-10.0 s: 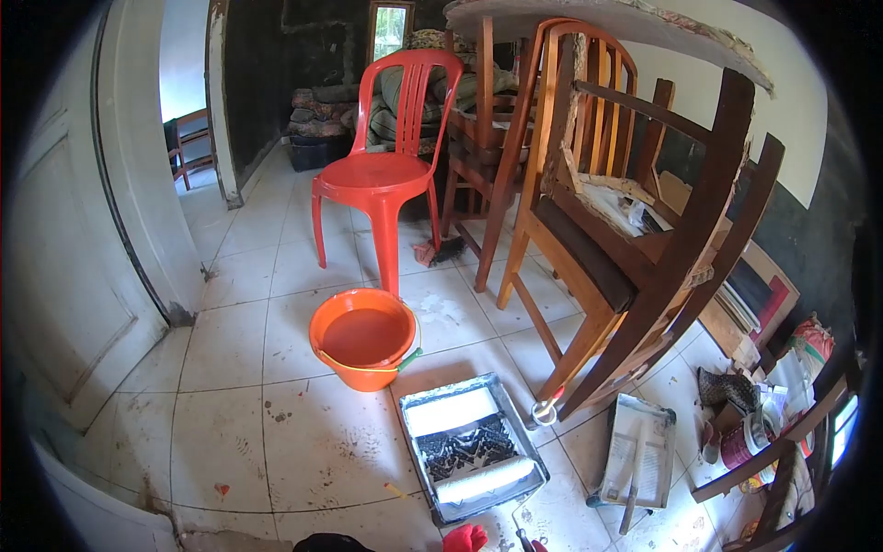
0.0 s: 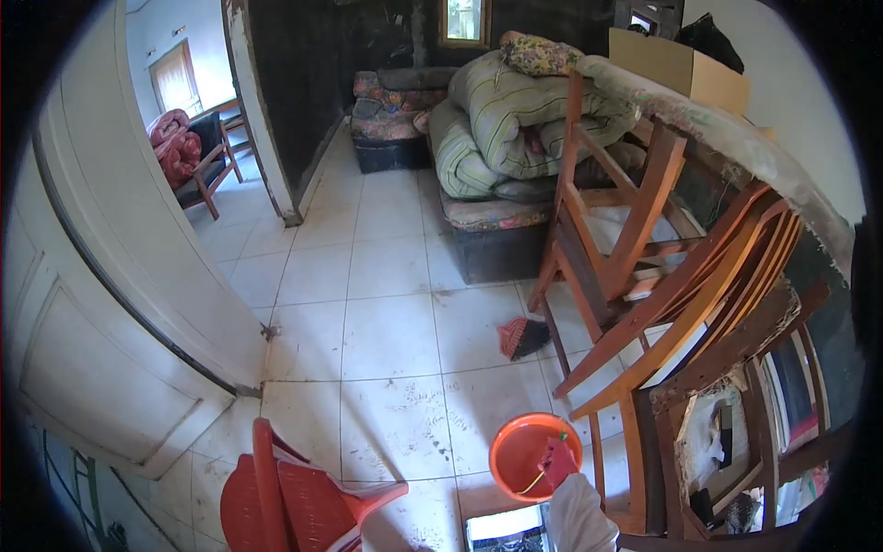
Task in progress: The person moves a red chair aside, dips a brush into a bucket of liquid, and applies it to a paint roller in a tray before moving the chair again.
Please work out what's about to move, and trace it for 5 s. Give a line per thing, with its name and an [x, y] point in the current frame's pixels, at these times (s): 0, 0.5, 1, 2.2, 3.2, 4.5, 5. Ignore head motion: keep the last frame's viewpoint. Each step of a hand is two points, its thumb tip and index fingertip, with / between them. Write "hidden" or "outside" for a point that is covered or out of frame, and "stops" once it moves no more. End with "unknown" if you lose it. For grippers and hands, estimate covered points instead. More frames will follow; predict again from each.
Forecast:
red plastic chair: hidden [287, 518] [305, 535] [284, 525] [324, 516] stops
small paint cup: hidden hidden [581, 549] [576, 527] [570, 510] outside outside
wooden-handled paintbrush: hidden hidden [594, 546] [587, 515] [570, 492] outside outside

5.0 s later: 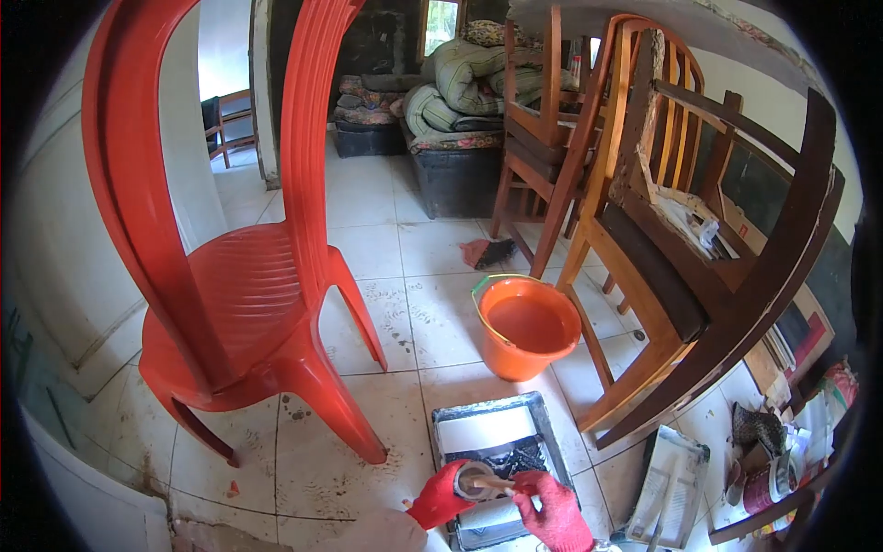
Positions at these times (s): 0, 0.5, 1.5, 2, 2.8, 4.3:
small paint cup: [475, 482] [467, 464] [430, 456] stops
wooden-handled paintbrush: [499, 484] [529, 446] [492, 453] [495, 434] [528, 433] [461, 449]
left hand: [479, 501]/[471, 465] [480, 476]/[465, 448] [447, 468]/[427, 444] [451, 470]/[428, 444] stops
right hand: [517, 494]/[523, 480] [571, 452]/[571, 454] [504, 463]/[504, 465] [498, 453]/[501, 450] [533, 451]/[533, 447] [468, 472]/[468, 460]

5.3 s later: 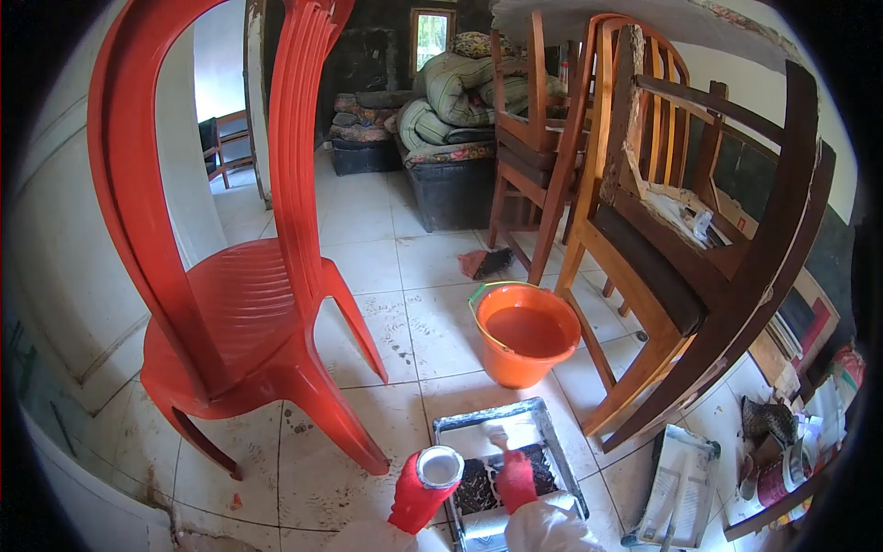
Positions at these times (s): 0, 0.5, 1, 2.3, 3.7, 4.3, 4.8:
small paint cup: [440, 468] [438, 468] [461, 459] [503, 440] [497, 444] [476, 440] [441, 438]
wooden-handled paintbrush: [501, 442] [503, 466] [496, 461] [545, 434] [532, 451] [541, 433] [503, 437]
left hand: [462, 483]/[438, 453] [461, 482]/[437, 453] [479, 472]/[459, 446] [521, 453]/[501, 426] [512, 456]/[494, 430] [491, 452]/[469, 430] [459, 450]/[435, 428]
right hand: [506, 471]/[505, 456] [513, 486]/[511, 472] [513, 467]/[508, 459] [590, 450]/[581, 445] [570, 467]/[563, 460] [559, 451]/[558, 448] [499, 466]/[501, 456]

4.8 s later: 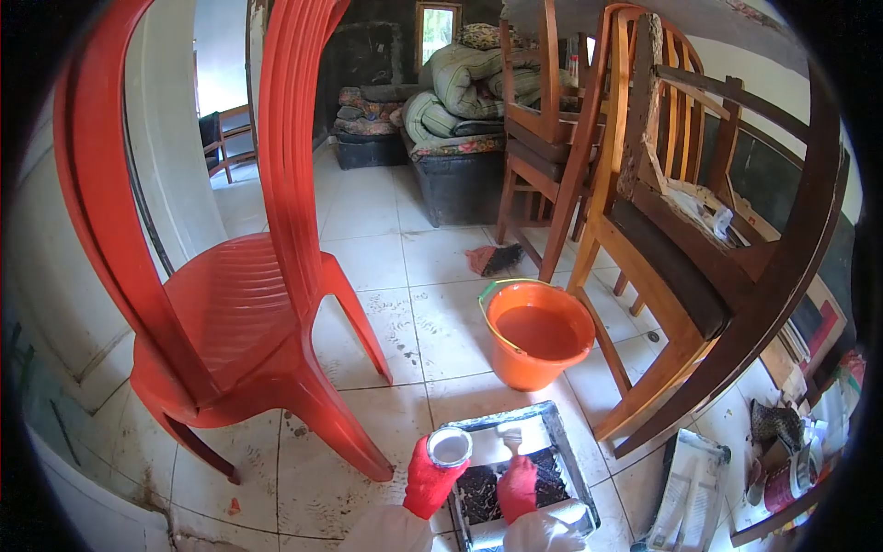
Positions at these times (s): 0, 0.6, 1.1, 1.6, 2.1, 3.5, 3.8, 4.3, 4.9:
small paint cup: [450, 447] [466, 451] [501, 449] [508, 446] [508, 448] [503, 451] [487, 452] [472, 452] [451, 452]
wooden-handled paintbrush: [513, 443] [507, 470] [561, 441] [554, 444] [550, 446] [542, 459] [550, 446] [533, 438] [509, 464]
left hand: [469, 460]/[443, 436] [484, 464]/[459, 439] [510, 461]/[491, 434] [521, 457]/[503, 435] [522, 458]/[504, 436] [516, 462]/[498, 438] [501, 464]/[480, 442] unknown
right hand: [508, 473]/[511, 463] [528, 477]/[527, 473] [597, 457]/[589, 454] [601, 463]/[592, 457] [597, 469]/[589, 463] [584, 479]/[577, 475] [574, 467]/[571, 465] [531, 463]/[533, 457] [518, 492]/[516, 482]

